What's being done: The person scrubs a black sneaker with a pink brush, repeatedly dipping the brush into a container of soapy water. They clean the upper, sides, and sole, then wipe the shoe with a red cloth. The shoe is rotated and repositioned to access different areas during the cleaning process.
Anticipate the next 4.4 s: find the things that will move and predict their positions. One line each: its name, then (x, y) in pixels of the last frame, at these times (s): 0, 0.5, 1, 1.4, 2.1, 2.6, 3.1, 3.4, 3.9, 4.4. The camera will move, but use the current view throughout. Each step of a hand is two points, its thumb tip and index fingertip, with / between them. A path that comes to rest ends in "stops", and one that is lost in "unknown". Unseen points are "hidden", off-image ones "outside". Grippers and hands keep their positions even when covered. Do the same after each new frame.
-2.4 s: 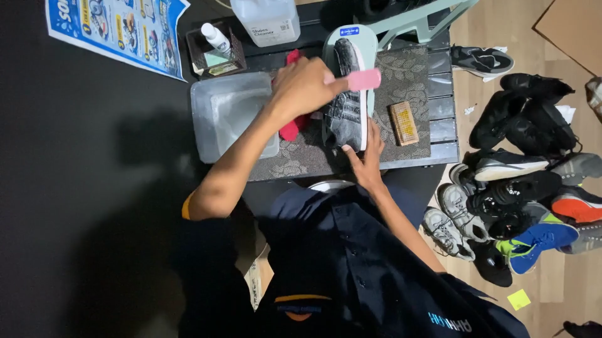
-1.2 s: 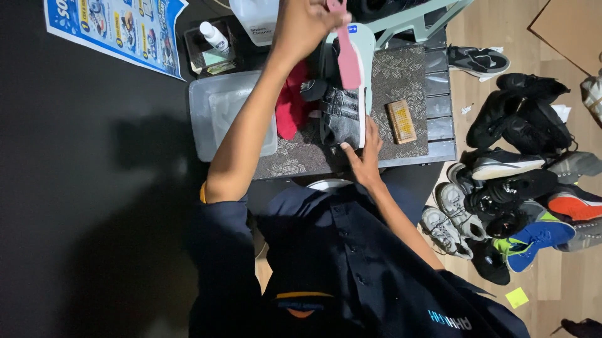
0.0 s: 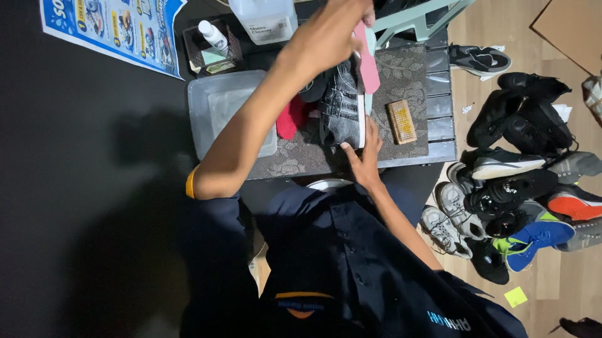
pink brush: (364, 54) (359, 58) (360, 51) (365, 88) (362, 41) (354, 76) (344, 40) (363, 112) (366, 113) (362, 85)
left hand: (356, 46)/(365, 29) (348, 38)/(360, 44) (346, 35)/(363, 33) (364, 75)/(367, 74) (345, 27)/(357, 21) (357, 78)/(352, 67) (352, 37)/(344, 24) (367, 105)/(362, 105) (369, 109)/(372, 103) (372, 82)/(365, 76)

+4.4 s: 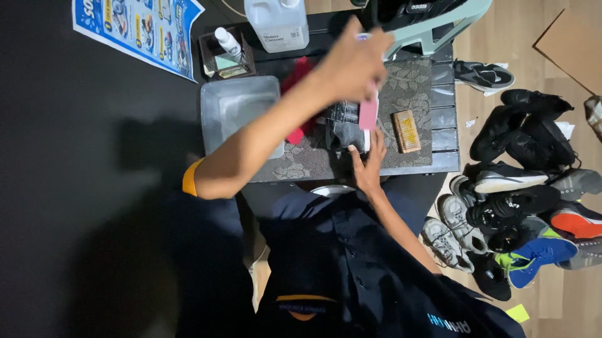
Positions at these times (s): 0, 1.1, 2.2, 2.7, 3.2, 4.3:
pink brush: (370, 97) (344, 125) (333, 101) (328, 108) (325, 96) (334, 105)
left hand: (380, 95)/(372, 88) (338, 127)/(321, 127) (330, 112)/(309, 113) (329, 114)/(307, 114) (327, 103)/(301, 107) (328, 116)/(309, 121)

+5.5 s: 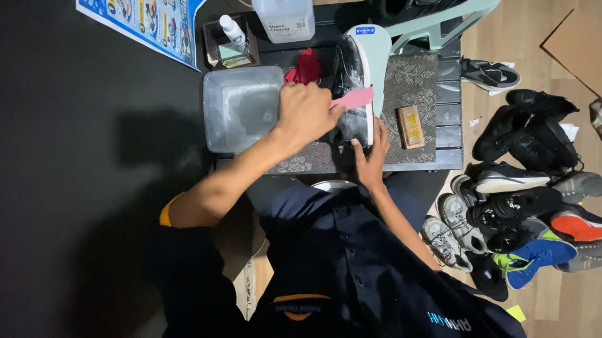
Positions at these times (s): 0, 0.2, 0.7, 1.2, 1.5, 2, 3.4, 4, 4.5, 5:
pink brush: (342, 101) (345, 114) (342, 84) (354, 88) (402, 129) (367, 144) (384, 162) (392, 140) (347, 133) (346, 135)
left hand: (340, 108)/(320, 111) (344, 122)/(327, 119) (335, 93)/(315, 101) (342, 105)/(341, 118) (372, 149)/(373, 156) (344, 144)/(343, 124) (347, 146)/(347, 136) (349, 149)/(353, 144) (347, 147)/(350, 149) (349, 146)/(350, 154)
right hand: (356, 138)/(374, 116) (354, 139)/(373, 116) (353, 139)/(373, 116) (351, 150)/(393, 108) (371, 139)/(372, 137) (363, 151)/(376, 173) (396, 171)/(384, 163) (400, 148)/(395, 137) (357, 133)/(336, 123) (351, 132)/(337, 128)

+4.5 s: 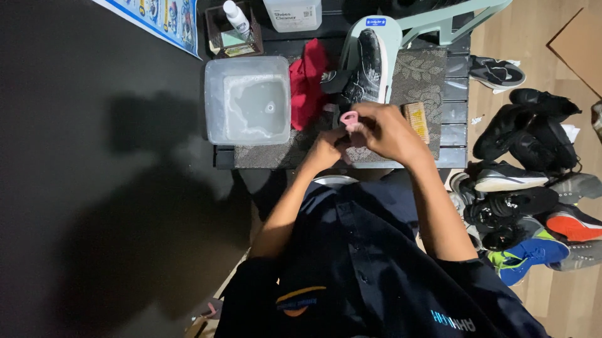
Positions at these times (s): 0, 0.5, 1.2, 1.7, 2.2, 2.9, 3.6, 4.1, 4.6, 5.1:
pink brush: (354, 130) (351, 132) (363, 117) (371, 118) (369, 125) (348, 138) (389, 117) (392, 117) (373, 121) (353, 81)
right hand: (363, 131)/(343, 119) (357, 129)/(343, 124) (369, 113)/(361, 109) (372, 112)/(372, 112) (373, 123)/(362, 115) (360, 135)/(348, 130) (388, 108)/(389, 109) (391, 107)/(393, 112) (373, 117)/(368, 115) (350, 70)/(345, 51)

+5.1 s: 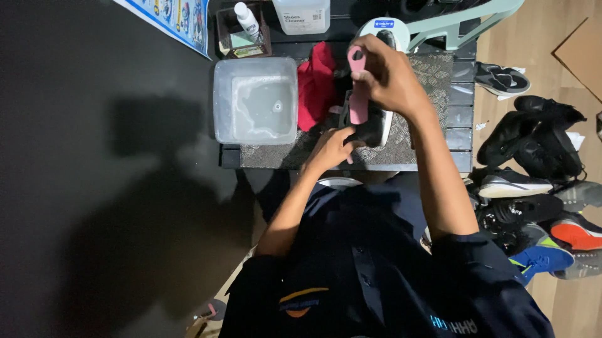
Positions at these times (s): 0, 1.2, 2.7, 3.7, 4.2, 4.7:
pink brush: (358, 84) (374, 117) (380, 71) (407, 56) (370, 85) (368, 86)
left hand: (363, 142)/(361, 140) (357, 142)/(359, 133) (357, 144)/(354, 138) (361, 143)/(358, 134) (364, 143)/(358, 130) (352, 142)/(354, 126)
right hand: (355, 73)/(351, 55) (379, 104)/(376, 93) (389, 44)/(393, 48) (431, 32)/(432, 34) (382, 62)/(382, 62) (379, 69)/(377, 64)

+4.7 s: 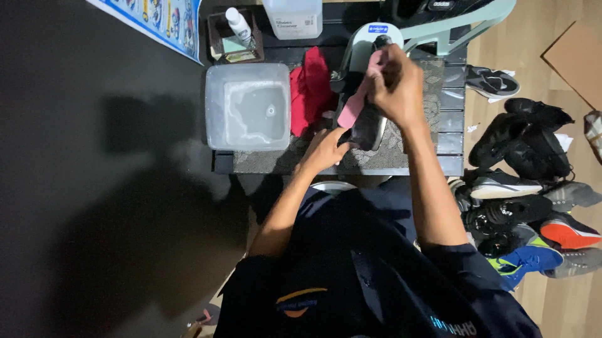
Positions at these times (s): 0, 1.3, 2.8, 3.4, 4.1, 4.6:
pink brush: (364, 89) (378, 83) (399, 56) (396, 119) (392, 114) (391, 113)
right hand: (374, 72)/(372, 67) (396, 66)/(386, 54) (420, 34)/(423, 44) (396, 137)/(403, 165) (393, 128)/(394, 131) (394, 120)/(389, 116)

